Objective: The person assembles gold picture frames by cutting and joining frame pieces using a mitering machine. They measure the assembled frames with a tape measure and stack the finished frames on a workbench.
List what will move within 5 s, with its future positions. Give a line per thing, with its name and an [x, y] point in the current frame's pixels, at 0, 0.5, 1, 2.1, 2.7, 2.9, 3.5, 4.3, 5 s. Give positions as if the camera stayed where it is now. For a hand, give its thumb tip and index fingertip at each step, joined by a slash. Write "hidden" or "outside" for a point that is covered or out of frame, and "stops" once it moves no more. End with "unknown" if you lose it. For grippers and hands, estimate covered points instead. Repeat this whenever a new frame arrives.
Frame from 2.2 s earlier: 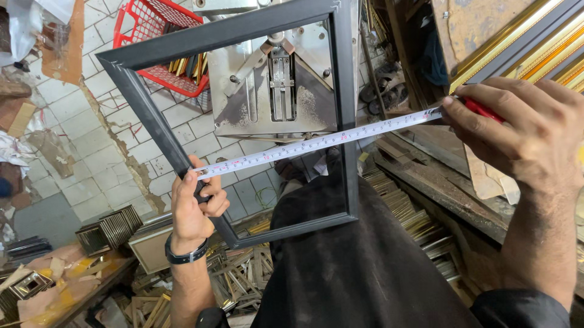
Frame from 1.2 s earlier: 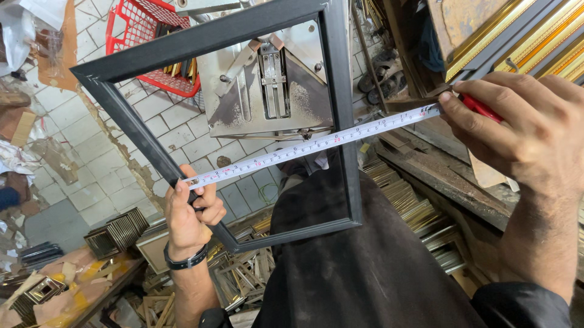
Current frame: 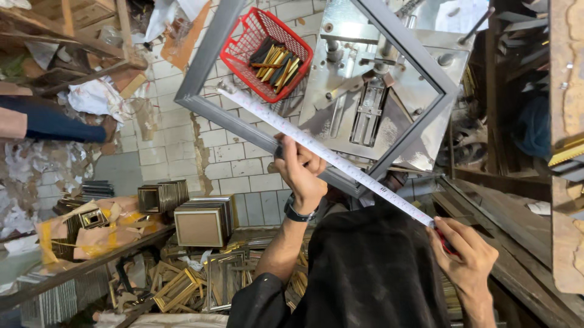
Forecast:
gold picture frame with black back: [315, 77] [326, 83] [321, 90] [330, 88] [326, 87] [319, 89] [361, 86] [351, 93] [350, 93]
red tape measure: [445, 240] [446, 233] [461, 234] [510, 247] [508, 246] [522, 253] [467, 236] [513, 233] [545, 238]
left hand: [283, 138]/[299, 153] [271, 146]/[301, 145] [268, 145]/[298, 146] [269, 145]/[297, 146] [266, 142]/[294, 140] [267, 139]/[288, 121] [295, 153]/[316, 134] [297, 150]/[309, 130] [295, 152]/[307, 129]
right hand: [429, 225]/[436, 214] [430, 220]/[436, 211] [445, 220]/[454, 212] [484, 231]/[495, 221] [484, 232]/[495, 224] [501, 233]/[511, 225] [451, 219]/[461, 208] [488, 221]/[500, 206] [518, 216]/[531, 207]

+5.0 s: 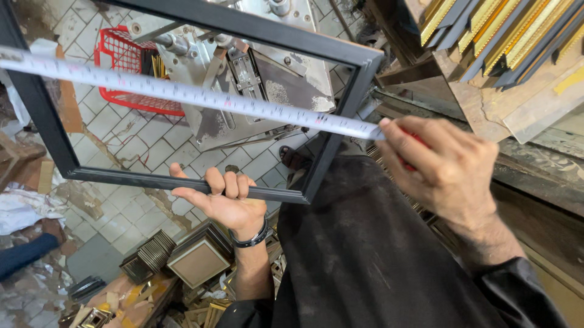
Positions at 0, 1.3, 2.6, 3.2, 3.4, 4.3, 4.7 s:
gold picture frame with black back: [192, 105] [204, 122] [193, 115] [196, 118] [198, 114] [282, 96] [273, 94]
red tape measure: [408, 148] [441, 133] [443, 131] [460, 133] [460, 133] [383, 157] [388, 148]
left hand: [176, 193]/[176, 162] [188, 194]/[186, 166] [188, 191]/[187, 163] [190, 193]/[188, 164] [191, 191]/[189, 161] [197, 175]/[213, 154] [140, 194]/[187, 159]
right hand: [381, 140]/[384, 126] [417, 133]/[418, 119] [416, 127]/[421, 110] [430, 126]/[434, 109] [431, 127]/[436, 109] [379, 139]/[371, 131] [387, 127]/[377, 122]

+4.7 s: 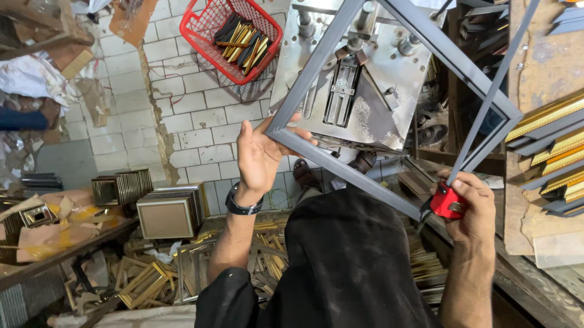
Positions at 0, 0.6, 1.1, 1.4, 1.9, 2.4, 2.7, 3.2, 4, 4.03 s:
gold picture frame with black back: [392, 105] [356, 108] [358, 110] [339, 93] [329, 90] [320, 85] [316, 84] [318, 82] [311, 84] [312, 83]
red tape measure: [448, 202] [469, 203] [480, 219] [505, 218] [525, 229] [524, 230] [526, 226] [525, 225] [511, 227] [510, 227]
left hand: [246, 122]/[296, 117] [233, 123]/[265, 137] [233, 124]/[245, 138] [231, 115]/[244, 103] [217, 118]/[233, 106] [214, 110]/[223, 115] [212, 112]/[213, 105] [211, 114]/[216, 110] [201, 123]/[216, 111] [199, 124]/[216, 113]
right hand: [458, 184]/[450, 176] [451, 195]/[458, 184] [459, 216]/[460, 203] [480, 215]/[484, 205] [496, 228]/[497, 216] [494, 233]/[497, 216] [498, 230]/[497, 212] [495, 227]/[496, 209] [483, 231]/[485, 212] [482, 232]/[485, 212]

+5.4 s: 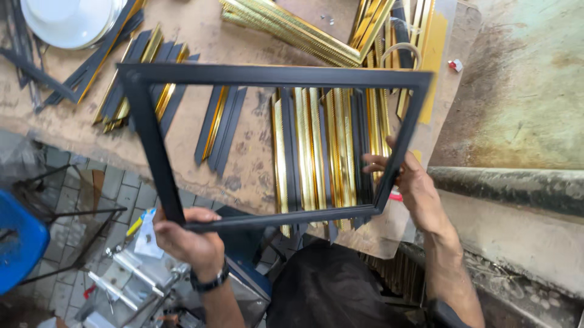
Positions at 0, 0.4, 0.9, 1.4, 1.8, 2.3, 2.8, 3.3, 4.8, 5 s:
gold picture frame with black back: [276, 148] [316, 80] [300, 1] outside [307, 0] [278, 36] [249, 46] [269, 50] outside outside
stack of gold picture frames: [306, 27] [306, 27] [306, 27] [292, 15] [300, 21] [276, 28] [249, 22] [270, 28] [269, 0] [286, 6]
left hand: [154, 231]/[172, 200] [170, 10]/[232, 15] outside outside outside [190, 25]/[183, 13] [185, 48]/[180, 39] [196, 59]/[199, 50] outside outside
right hand: [425, 169]/[393, 147] [460, 88]/[422, 96] [367, 34]/[381, 20] [335, 28]/[353, 22] [349, 54]/[388, 37] [334, 63]/[344, 45] [311, 63]/[311, 56] [333, 66]/[333, 59] outside/[331, 16] outside/[339, 18]

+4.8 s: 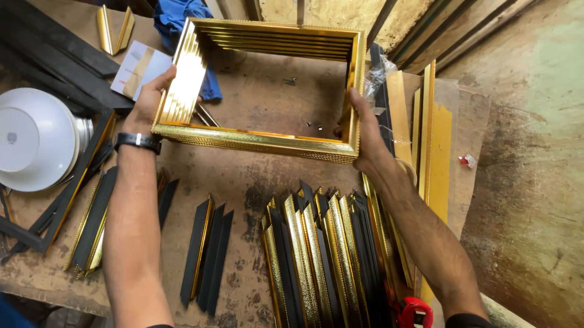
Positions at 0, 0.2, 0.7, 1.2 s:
gold picture frame with black back: [263, 89] [286, 89] [299, 94] [316, 78]
stack of gold picture frames: [266, 89] [287, 92] [297, 96] [316, 81]
blue cloth: [182, 32] [182, 32] [180, 26] outside
left hand: [175, 64]/[198, 70] [188, 71]/[208, 81] [208, 70]/[205, 42] [194, 28]/[195, 31]
right hand: [358, 91]/[345, 105] [373, 96]/[356, 112] [384, 105]/[367, 120] [402, 90]/[379, 103]

